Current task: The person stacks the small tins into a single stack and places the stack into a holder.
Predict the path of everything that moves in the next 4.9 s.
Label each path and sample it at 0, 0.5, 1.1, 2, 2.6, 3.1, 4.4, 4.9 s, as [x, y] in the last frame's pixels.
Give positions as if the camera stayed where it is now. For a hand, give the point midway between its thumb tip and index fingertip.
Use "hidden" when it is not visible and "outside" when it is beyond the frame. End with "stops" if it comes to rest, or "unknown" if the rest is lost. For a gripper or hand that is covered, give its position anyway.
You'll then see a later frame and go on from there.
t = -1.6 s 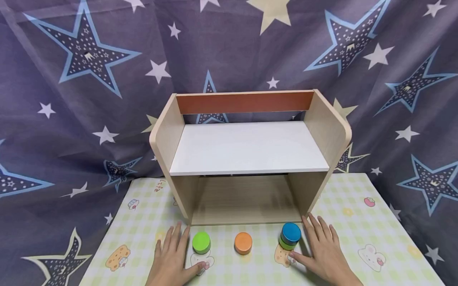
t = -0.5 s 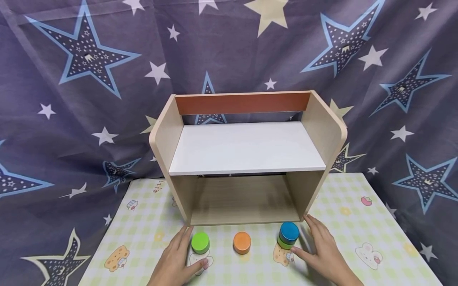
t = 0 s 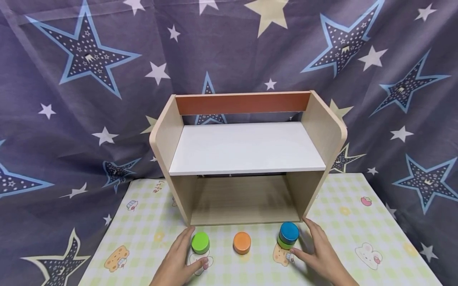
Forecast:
light green round tin: [200, 242] [200, 242] [200, 242] [200, 242] [204, 240] [208, 238] [223, 231] [228, 229]
left hand: [196, 239] [197, 240] [196, 240] [196, 237] [198, 235] [203, 232] [217, 226] [222, 224]

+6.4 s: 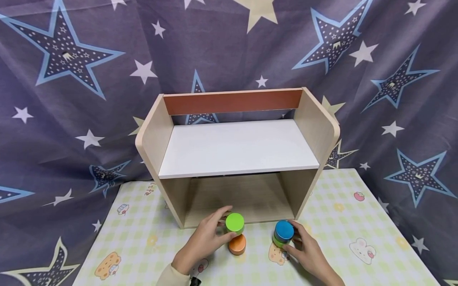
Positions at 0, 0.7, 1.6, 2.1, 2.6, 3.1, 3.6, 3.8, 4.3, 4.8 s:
light green round tin: [235, 224] [242, 222] [251, 221] [256, 219] [263, 219] [271, 221] [277, 222] [280, 222] [284, 223] [286, 224]
left hand: [230, 218] [237, 217] [246, 215] [251, 214] [258, 215] [266, 216] [273, 216] [275, 216] [279, 217] [281, 218]

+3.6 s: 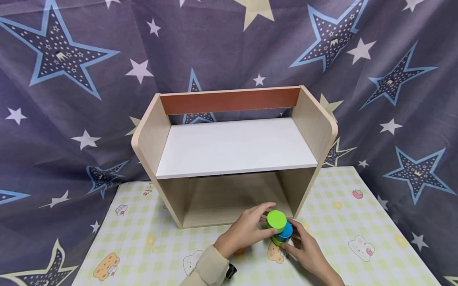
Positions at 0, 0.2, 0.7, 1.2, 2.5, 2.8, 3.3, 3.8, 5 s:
light green round tin: [276, 221] [279, 221] [283, 222] stops
orange round tin: [239, 252] [239, 252] [239, 252] [239, 252] [239, 252] [239, 252] [239, 252] [239, 252] [233, 244]
left hand: [271, 215] [274, 216] [278, 216] [280, 218] [252, 220] [243, 223] [234, 229] [232, 233] [231, 237]

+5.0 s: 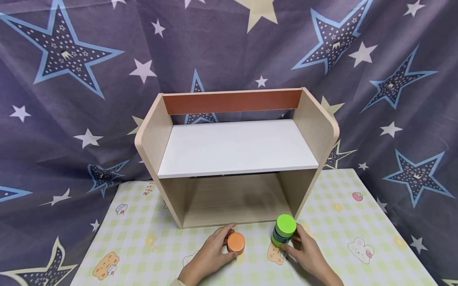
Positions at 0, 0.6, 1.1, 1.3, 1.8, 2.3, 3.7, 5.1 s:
orange round tin: [236, 243] [236, 242] [237, 239] [238, 238] [238, 234] [239, 232] [248, 221] [264, 214]
left hand: [231, 237] [232, 236] [233, 234] [233, 233] [234, 229] [235, 226] [243, 215] [259, 209]

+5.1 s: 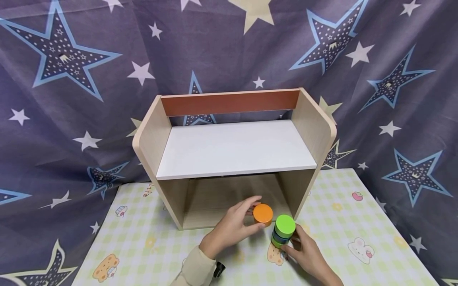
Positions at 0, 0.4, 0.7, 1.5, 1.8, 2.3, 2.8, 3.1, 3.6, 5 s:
orange round tin: [263, 214] [270, 214] [274, 214] [285, 217] [287, 217] stops
left hand: [257, 210] [265, 209] [269, 209] [280, 211] [282, 212] [283, 213] [280, 214] [275, 215] [270, 221] [271, 230]

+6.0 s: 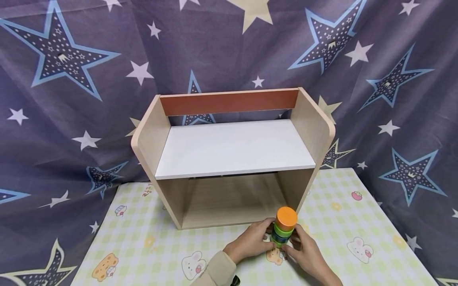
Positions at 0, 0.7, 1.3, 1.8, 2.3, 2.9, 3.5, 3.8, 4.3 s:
light green round tin: [284, 228] [282, 227] [274, 227] [263, 227] [253, 228] [243, 230] [241, 228] [241, 225] [241, 223]
orange round tin: [286, 218] [284, 217] [276, 215] [264, 215] [253, 216] [242, 218] [240, 216] [240, 213] [240, 209]
blue tin with green tin base: [281, 238] [279, 238] [270, 237] [261, 237] [251, 239] [243, 241] [241, 239] [241, 237] [241, 235]
left hand: [273, 231] [272, 230] [264, 229] [254, 229] [244, 231] [235, 233] [233, 231] [232, 229] [232, 226]
right hand: [277, 231] [276, 230] [267, 230] [258, 230] [248, 231] [239, 233] [238, 231] [238, 229] [238, 226]

